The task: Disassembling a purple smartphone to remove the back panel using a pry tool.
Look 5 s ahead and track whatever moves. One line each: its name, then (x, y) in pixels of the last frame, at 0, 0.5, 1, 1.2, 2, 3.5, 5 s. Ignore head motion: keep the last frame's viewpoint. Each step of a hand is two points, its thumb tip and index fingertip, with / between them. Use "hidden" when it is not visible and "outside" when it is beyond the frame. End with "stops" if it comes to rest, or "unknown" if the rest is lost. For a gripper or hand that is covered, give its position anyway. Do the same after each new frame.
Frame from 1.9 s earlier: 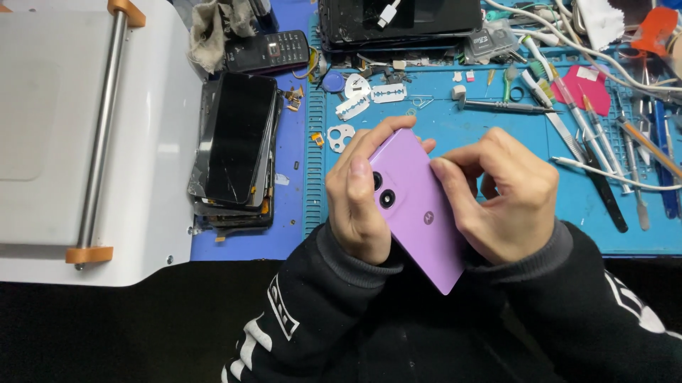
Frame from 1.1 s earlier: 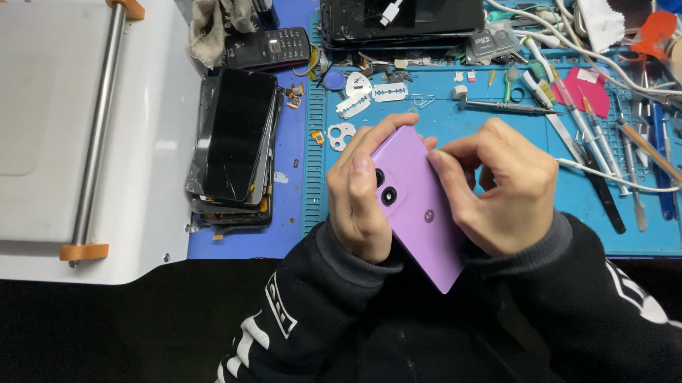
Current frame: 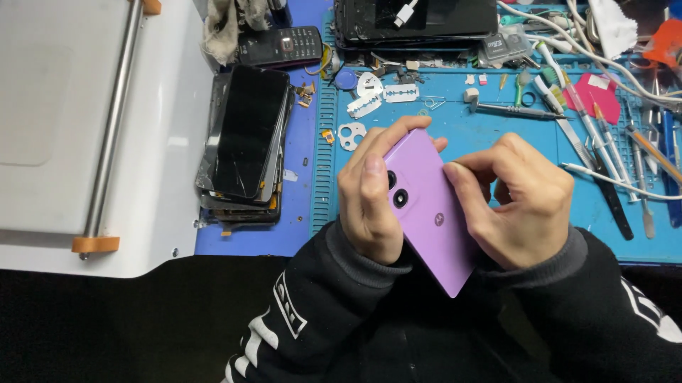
right hand: (451, 164)/(461, 169) (445, 147)/(457, 151) (445, 146)/(455, 151) (447, 153)/(458, 156) (441, 140)/(453, 146) (437, 134)/(448, 134) (457, 168)/(465, 167)

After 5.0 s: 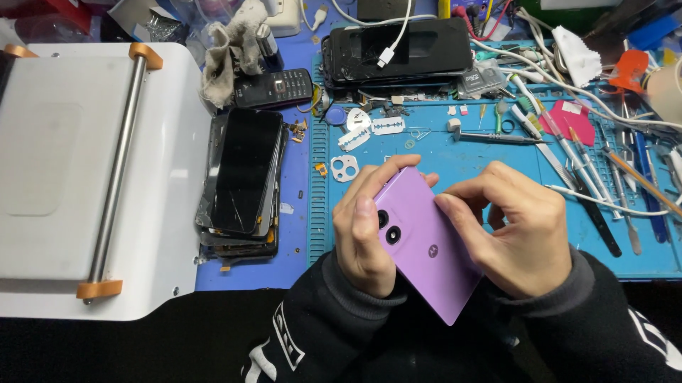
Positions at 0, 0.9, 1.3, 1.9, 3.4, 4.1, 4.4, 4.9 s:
left hand: (360, 192)/(413, 162) (369, 195)/(413, 164) (356, 192)/(401, 158) stops
right hand: (443, 199)/(451, 197) (434, 181)/(445, 183) (424, 177)/(431, 179) (425, 174)/(435, 177) (425, 175)/(431, 175) (418, 165)/(427, 166) (417, 165)/(428, 166) (425, 177)/(431, 179)

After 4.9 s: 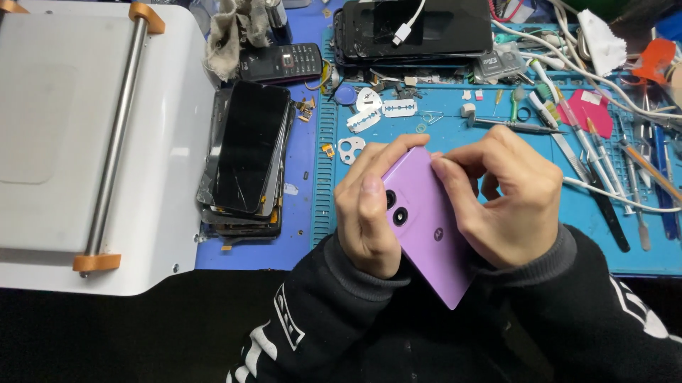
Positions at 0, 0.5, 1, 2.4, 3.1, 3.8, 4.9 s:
right hand: (440, 159)/(447, 161) (440, 155)/(447, 157) (429, 143)/(440, 147) (444, 178)/(453, 180) (444, 170)/(454, 172) (435, 152)/(447, 156) (442, 168)/(452, 173)

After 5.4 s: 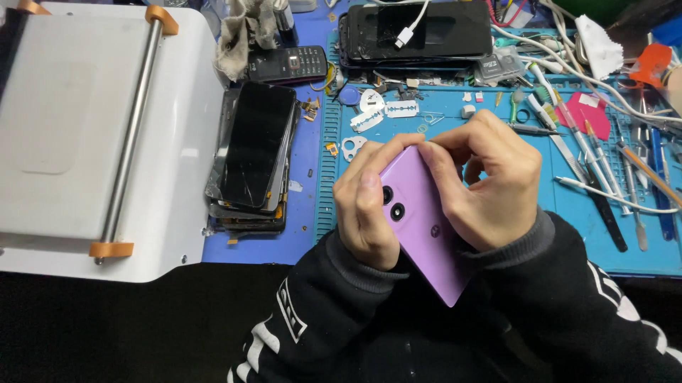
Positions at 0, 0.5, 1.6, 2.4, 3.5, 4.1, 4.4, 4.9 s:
right hand: (426, 144)/(437, 149) (436, 154)/(443, 158) (434, 152)/(443, 156) (428, 151)/(436, 153) (430, 153)/(441, 156) (435, 157)/(446, 159) (439, 165)/(446, 163) (448, 185)/(457, 183)

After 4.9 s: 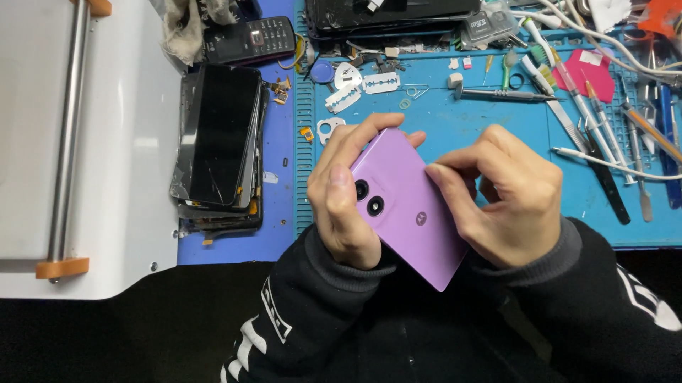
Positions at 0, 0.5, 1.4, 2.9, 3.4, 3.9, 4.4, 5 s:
purple smartphone: (411, 210) (409, 208) (399, 195) (402, 194) (398, 204) (401, 201) (403, 189) (404, 186)
left hand: (334, 163)/(396, 128) (333, 161)/(391, 125) (326, 153)/(373, 120) (331, 152)/(372, 120) (329, 158)/(376, 121) (333, 155)/(373, 124) (337, 151)/(371, 122) (338, 148)/(372, 118)
right hand: (433, 167)/(443, 165) (444, 183)/(451, 181) (442, 187)/(450, 184) (466, 204)/(474, 203) (452, 202)/(459, 196) (496, 204)/(503, 197) (473, 212)/(478, 203) (475, 211)/(482, 204)

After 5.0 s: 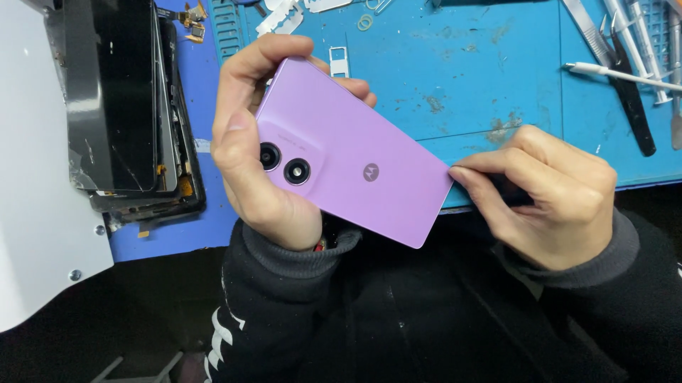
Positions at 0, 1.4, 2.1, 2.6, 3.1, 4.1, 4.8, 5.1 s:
purple smartphone: (354, 155) (355, 167) (354, 168) (356, 168) (356, 166) (354, 169) (352, 166) (349, 163)
right hand: (458, 167)/(465, 159) (453, 171)/(463, 169) (445, 164)/(453, 161) (457, 170)/(465, 167) (448, 161)/(457, 160) (450, 163)/(457, 163) (455, 166)/(466, 162) (487, 149)/(497, 142)

